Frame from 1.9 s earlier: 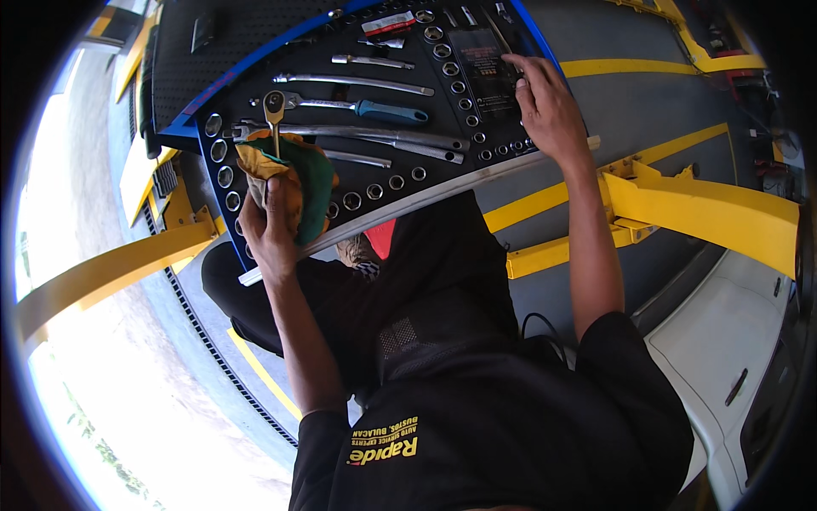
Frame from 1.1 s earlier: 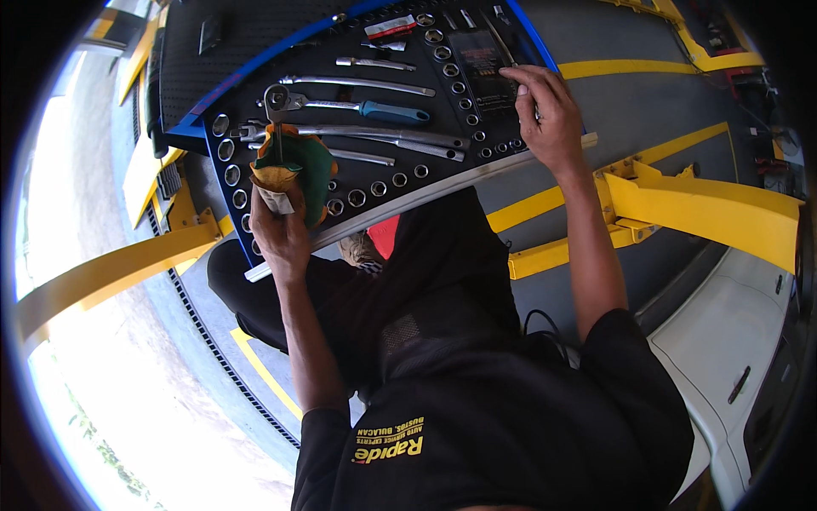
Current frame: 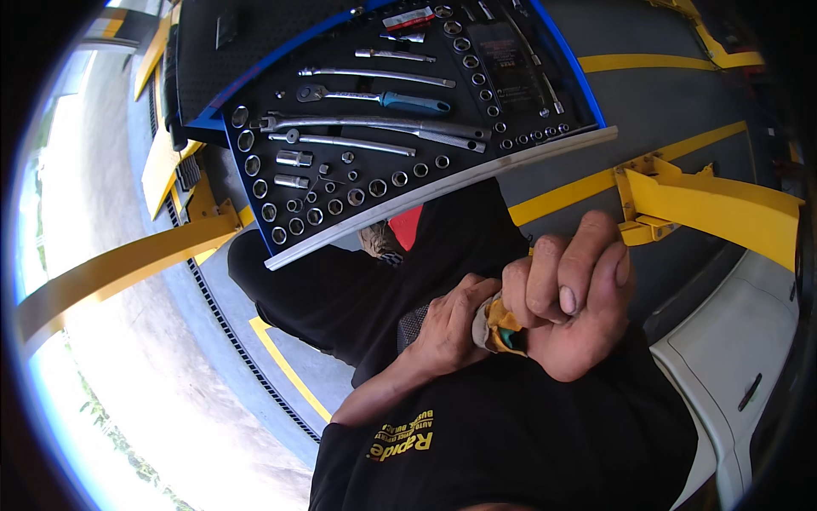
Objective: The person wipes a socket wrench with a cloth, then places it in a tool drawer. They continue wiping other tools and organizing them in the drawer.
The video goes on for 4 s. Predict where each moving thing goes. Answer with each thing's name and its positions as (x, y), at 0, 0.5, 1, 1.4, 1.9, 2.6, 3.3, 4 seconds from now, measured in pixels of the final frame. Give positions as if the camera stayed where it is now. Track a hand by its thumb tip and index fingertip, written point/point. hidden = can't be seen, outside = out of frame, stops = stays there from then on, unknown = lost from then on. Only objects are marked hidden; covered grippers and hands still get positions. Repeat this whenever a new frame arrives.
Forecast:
chrome ratchet wrench: hidden hidden (557, 252) hidden hidden hidden (357, 180) (349, 133)
yellow and green cloth: (498, 328) (462, 389) (523, 303) (502, 298) (482, 353) (494, 321) (357, 227) (352, 185)
left hand: (507, 327)/(498, 286) (467, 389)/(497, 368) (499, 343)/(502, 266) (509, 315)/(485, 265) (475, 327)/(498, 314) (509, 317)/(496, 286) (376, 212)/(359, 207) (361, 163)/(346, 170)
right hand: (638, 249)/(572, 281) (568, 250)/(533, 321) (636, 146)/(617, 188) (601, 169)/(569, 229) (556, 152)/(545, 217) (583, 165)/(546, 227) (547, 90)/(534, 83) (535, 96)/(527, 90)

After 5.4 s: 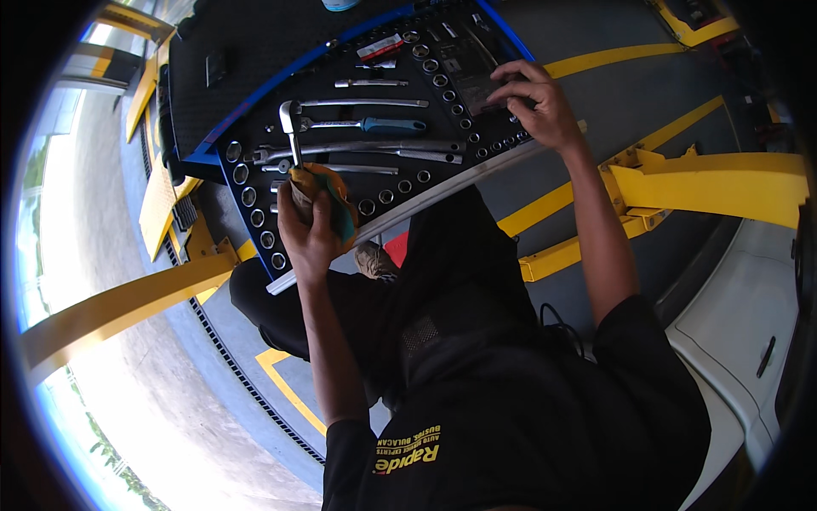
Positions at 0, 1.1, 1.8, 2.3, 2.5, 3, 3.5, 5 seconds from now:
chrome ratchet wrench: (296, 155) (262, 164) (290, 159) (294, 158) (296, 157) (299, 157) (301, 158) (289, 165)
left hand: (320, 190)/(306, 177) (302, 196)/(283, 176) (290, 195)/(303, 177) (294, 193)/(307, 183) (298, 190)/(310, 187) (299, 192)/(310, 181) (301, 194)/(313, 182) (279, 196)/(300, 189)
right hand: (512, 103)/(495, 101) (501, 82)/(491, 70) (499, 92)/(488, 88) (498, 92)/(488, 88) (499, 94)/(488, 90) (494, 95)/(485, 89) (494, 92)/(485, 87) (514, 97)/(502, 102)

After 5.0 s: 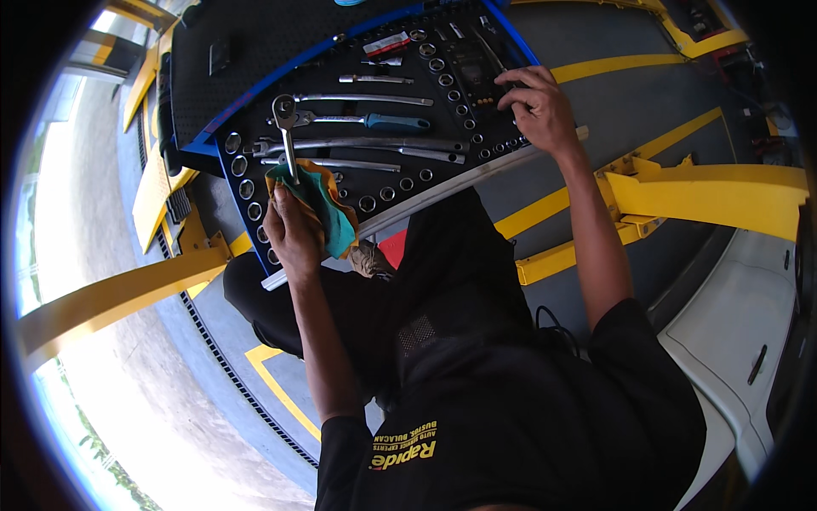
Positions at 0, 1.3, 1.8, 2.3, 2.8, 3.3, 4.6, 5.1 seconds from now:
chrome ratchet wrench: (290, 158) (278, 164) (264, 162) (285, 157) (270, 158) (265, 159) (295, 164) (295, 158)
yellow and green cloth: (319, 207) (310, 206) (306, 201) (314, 206) (306, 199) (297, 201) (319, 209) (315, 202)
left hand: (278, 189)/(300, 184) (270, 194)/(290, 184) (286, 192)/(287, 184) (278, 194)/(294, 185) (297, 190)/(294, 181) (278, 191)/(289, 183) (280, 193)/(301, 196) (300, 199)/(299, 188)
right hand: (518, 100)/(505, 105) (498, 98)/(487, 93) (505, 91)/(497, 86) (501, 94)/(496, 91) (505, 97)/(500, 94) (509, 102)/(504, 105) (507, 97)/(498, 94) (500, 101)/(488, 97)

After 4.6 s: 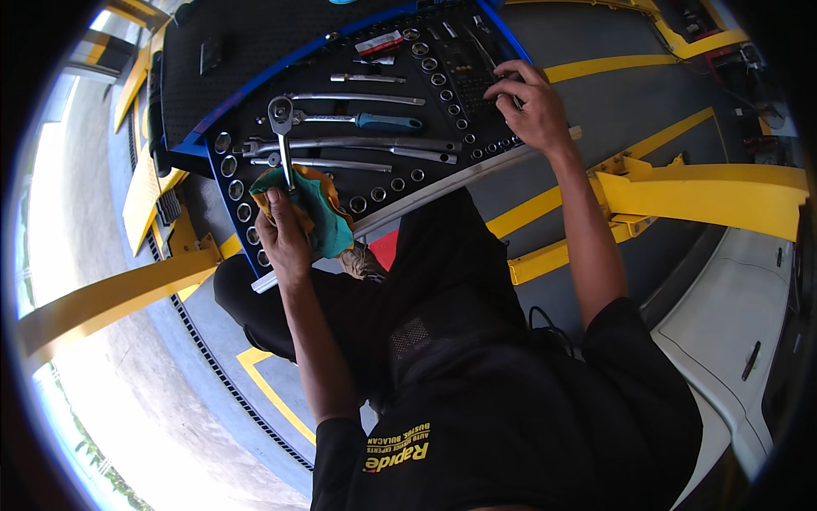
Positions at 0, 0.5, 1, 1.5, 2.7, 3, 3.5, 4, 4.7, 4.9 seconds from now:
chrome ratchet wrench: (286, 164) (286, 158) (282, 153) (277, 160) (275, 158) (276, 158) (270, 155) (260, 156) (266, 158) (257, 158)
yellow and green cloth: (310, 210) (306, 202) (308, 199) (304, 205) (305, 199) (305, 200) (304, 200) (300, 195) (289, 202) (298, 201)
left hand: (271, 193)/(292, 196) (291, 199)/(290, 188) (296, 184)/(299, 180) (272, 188)/(288, 191) (288, 183)/(291, 189) (289, 187)/(292, 188) (288, 188)/(287, 183) (289, 190)/(279, 177) (235, 208)/(259, 183) (260, 197)/(259, 179)
right hand: (500, 96)/(492, 93) (494, 100)/(481, 96) (507, 100)/(499, 103) (502, 95)/(494, 93) (489, 103)/(472, 97) (491, 102)/(474, 97) (512, 89)/(502, 91) (502, 94)/(490, 92) stops

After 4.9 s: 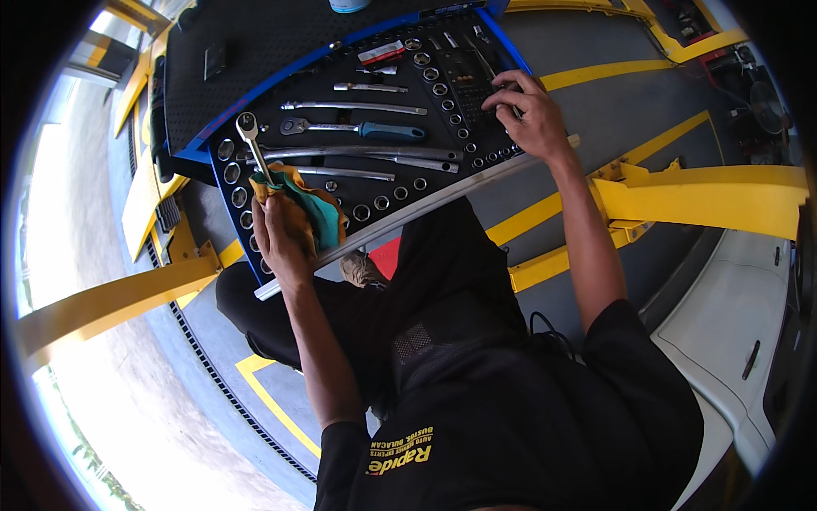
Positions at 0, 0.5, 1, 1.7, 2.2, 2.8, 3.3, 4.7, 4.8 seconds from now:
left hand: (265, 202)/(263, 184) (284, 198)/(278, 179) (258, 200)/(277, 190) (276, 208)/(269, 192) (278, 193)/(281, 183) (269, 198)/(279, 189) (287, 202)/(291, 194) (282, 206)/(281, 197) (283, 206)/(281, 197)

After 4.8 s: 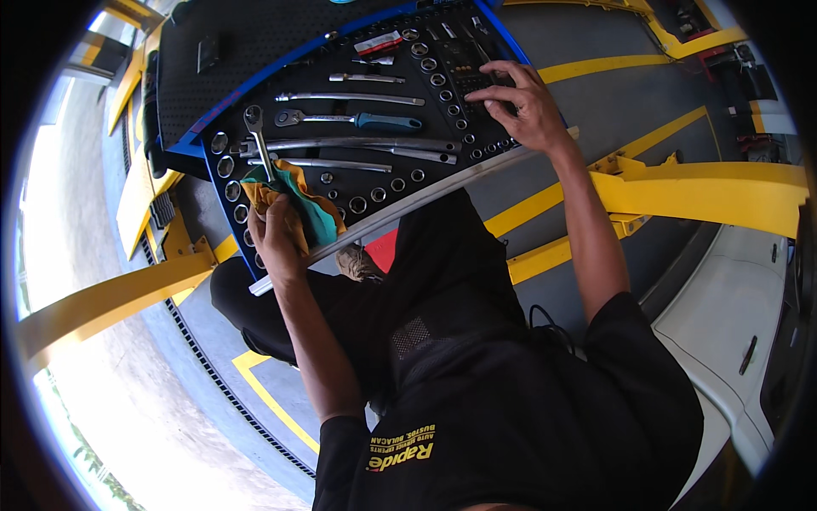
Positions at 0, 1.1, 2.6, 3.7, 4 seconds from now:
right hand: (489, 104)/(473, 100) (516, 86)/(506, 89) (493, 90)/(483, 83) (514, 84)/(503, 82) (514, 85)/(501, 85)

